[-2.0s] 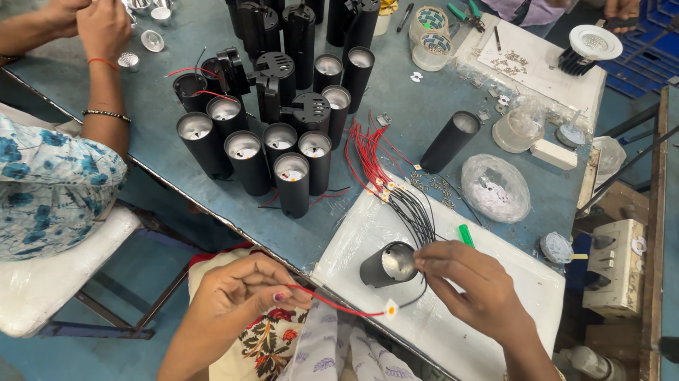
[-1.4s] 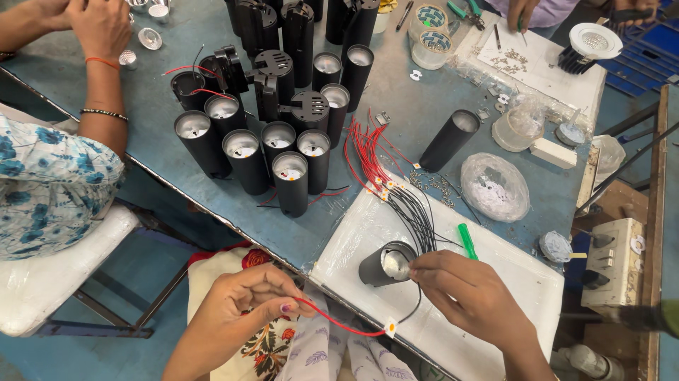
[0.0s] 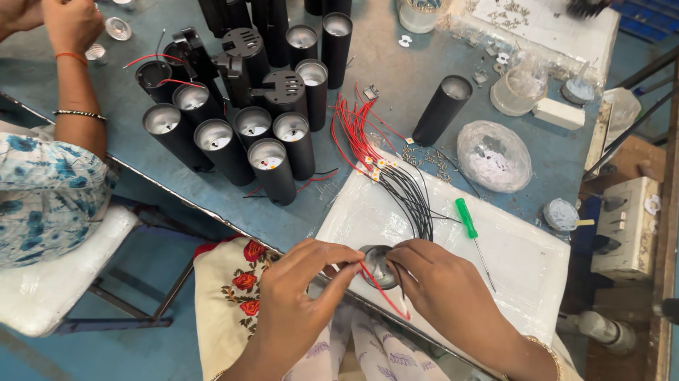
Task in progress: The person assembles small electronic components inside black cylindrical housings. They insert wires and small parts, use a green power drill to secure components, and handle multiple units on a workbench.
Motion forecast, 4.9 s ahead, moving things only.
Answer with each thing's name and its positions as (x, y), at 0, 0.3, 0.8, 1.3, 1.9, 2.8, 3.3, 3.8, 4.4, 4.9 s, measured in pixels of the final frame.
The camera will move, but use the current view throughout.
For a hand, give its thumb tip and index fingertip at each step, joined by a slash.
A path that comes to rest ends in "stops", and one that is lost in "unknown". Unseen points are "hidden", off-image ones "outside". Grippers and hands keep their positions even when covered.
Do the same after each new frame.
black cylindrical housing: (379, 266) (378, 264) (376, 267) (377, 267) (377, 262) (380, 258) (381, 255) (381, 255) (410, 269) (411, 271)
LED chip with red and black wires: (406, 311) (411, 325) (396, 340) (401, 329) (412, 260) (396, 283) (396, 248) (397, 254) (416, 266) (426, 270)
left hand: (358, 268)/(356, 255) (375, 276)/(373, 263) (370, 284)/(370, 273) (363, 339)/(375, 303) (369, 275)/(369, 265) (360, 286)/(366, 256) (368, 260)/(367, 251) (370, 267)/(368, 253) (396, 266)/(403, 257) (404, 270)/(412, 263)
right hand: (395, 271)/(392, 259) (394, 275)/(390, 264) (392, 284)/(387, 271) (392, 276)/(389, 266) (391, 270)/(384, 253) (391, 261)/(388, 249) (400, 252)/(399, 236) (400, 271)/(388, 229) (395, 293)/(419, 244) (442, 281)/(442, 269)

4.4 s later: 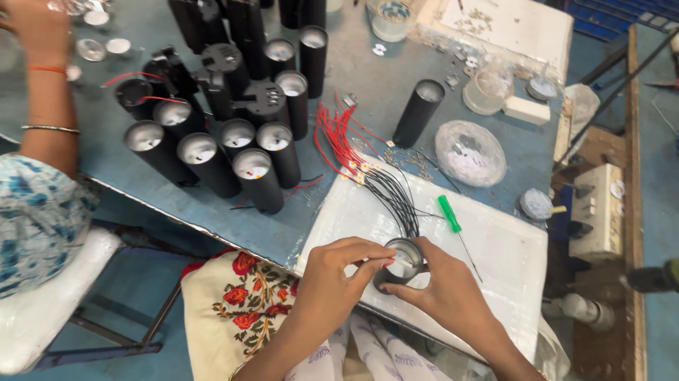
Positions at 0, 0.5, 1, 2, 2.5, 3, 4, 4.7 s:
LED chip with red and black wires: (402, 260) (412, 264) (419, 281) (408, 266) (406, 263) (408, 264) (409, 265) (406, 258)
small wooden paste stick: (558, 210) (558, 210) (558, 210) (536, 209) (533, 203) (528, 205) (529, 214) hidden
left hand: (383, 262)/(390, 253) (391, 266)/(398, 258) (399, 269)/(406, 256) (400, 271)/(402, 261) (398, 268)/(400, 260) (401, 270)/(402, 263) (404, 270)/(405, 262) (396, 267)/(399, 257)
right hand: (384, 290)/(404, 241) (427, 274)/(427, 262) (461, 268)/(455, 237) (544, 218)/(550, 208) (538, 207)/(539, 202) (530, 209)/(528, 202) (534, 213)/(535, 209) (579, 230)/(584, 228)

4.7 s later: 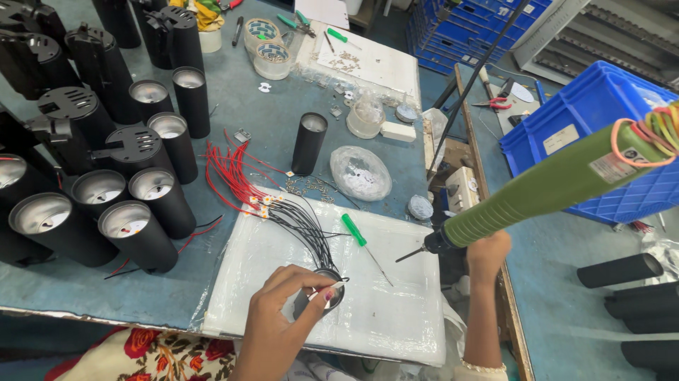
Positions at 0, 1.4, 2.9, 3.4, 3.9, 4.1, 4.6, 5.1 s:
LED chip with red and black wires: (335, 285) (326, 266) stops
left hand: (327, 296)/(328, 285) (307, 272)/(325, 276) (301, 269)/(316, 266) (301, 270)/(317, 269) (302, 272)/(320, 274) (302, 272)/(320, 274) (303, 273)/(320, 275) (311, 276)/(323, 275)
right hand: (470, 222)/(473, 219) (350, 281)/(363, 275) (354, 282)/(358, 279) (351, 285)/(354, 286) (356, 278)/(362, 272) (351, 283)/(355, 280) stops

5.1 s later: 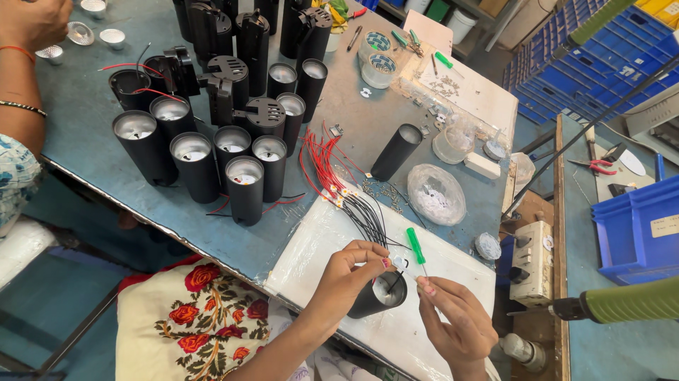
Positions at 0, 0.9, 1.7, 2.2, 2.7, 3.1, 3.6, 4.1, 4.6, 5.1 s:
black cylindrical housing: (379, 294) (379, 294) (379, 294) (379, 294) (379, 294) (379, 294) (380, 297) (374, 325) (377, 327) (379, 309)
LED chip with red and black wires: (400, 262) (399, 260) (398, 266) (399, 280) (401, 283) (405, 276) (395, 287) (383, 331) (391, 330) (387, 317)
small wooden paste stick: (413, 276) (426, 266) (501, 233) (501, 246) (499, 258) stops
left hand: (386, 267)/(393, 270) (384, 264)/(391, 269) (388, 272)/(388, 274) (387, 284)/(393, 279) (384, 288)/(395, 277) (386, 284)/(389, 278) (383, 290)/(377, 287) (366, 330)/(369, 325) (386, 339)/(380, 334) (386, 330)/(388, 317)
right hand: (422, 285)/(433, 282) (443, 279)/(462, 269) (515, 246)/(542, 234) (505, 249)/(518, 226) (445, 270)/(447, 251) (417, 284)/(417, 274) (408, 297)/(409, 288) (402, 332)/(396, 322) (402, 336)/(397, 325) (406, 325)/(400, 309)

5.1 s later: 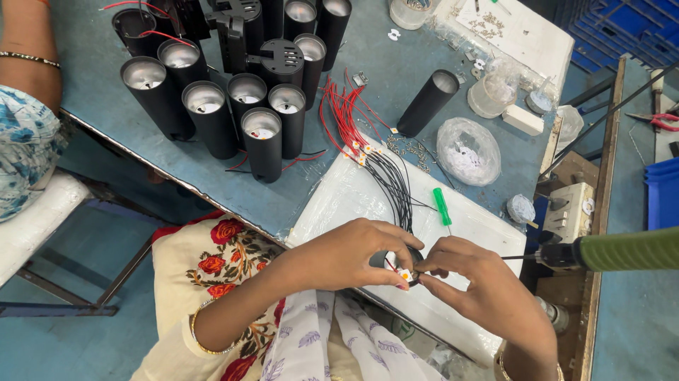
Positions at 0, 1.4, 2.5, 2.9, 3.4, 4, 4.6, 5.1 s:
black cylindrical housing: (397, 265) (390, 254) (388, 255) (383, 249) (373, 243) (366, 254) (361, 261) (361, 262)
LED chip with red and black wires: (404, 275) (404, 247) (391, 254) (381, 249) (383, 247) hidden hidden hidden
left hand: (401, 289)/(405, 275) (386, 241)/(383, 236) (378, 239)/(380, 234) (362, 247)/(369, 234) (364, 236)/(360, 231) (340, 264)/(345, 253) (363, 276)/(358, 263) (345, 290)/(352, 277)
right hand: (424, 284)/(419, 268) (420, 262)/(421, 243) (406, 272)/(408, 226) (370, 270)/(370, 227) (354, 265)/(356, 217) (352, 275)/(349, 223) (352, 284)/(351, 246) (353, 289)/(353, 254)

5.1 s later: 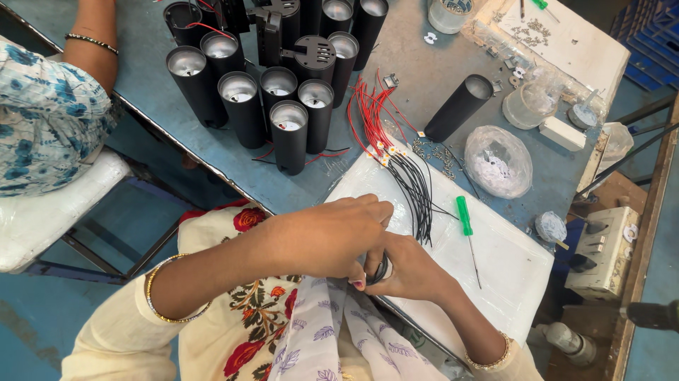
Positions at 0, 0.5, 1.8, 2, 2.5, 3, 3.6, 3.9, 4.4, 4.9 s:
black cylindrical housing: (375, 267) (373, 265) (370, 246) (367, 245) (370, 253) (369, 250) (378, 253) (383, 255) hidden hidden
LED chip with red and black wires: hidden (360, 278) (368, 246) (367, 247) (366, 251) (364, 254) hidden hidden hidden hidden
left hand: (355, 290)/(363, 278) (350, 287)/(365, 278) (360, 252)/(367, 242) (351, 255)/(354, 244) (371, 261)/(370, 247) (354, 254)/(354, 242) (358, 270)/(369, 248) (364, 268)/(373, 244) stops
right hand: (364, 292)/(367, 258) (363, 290)/(361, 247) (350, 273)/(359, 223) (349, 275)/(359, 219) (371, 281)/(374, 246) (374, 280)/(375, 250) stops

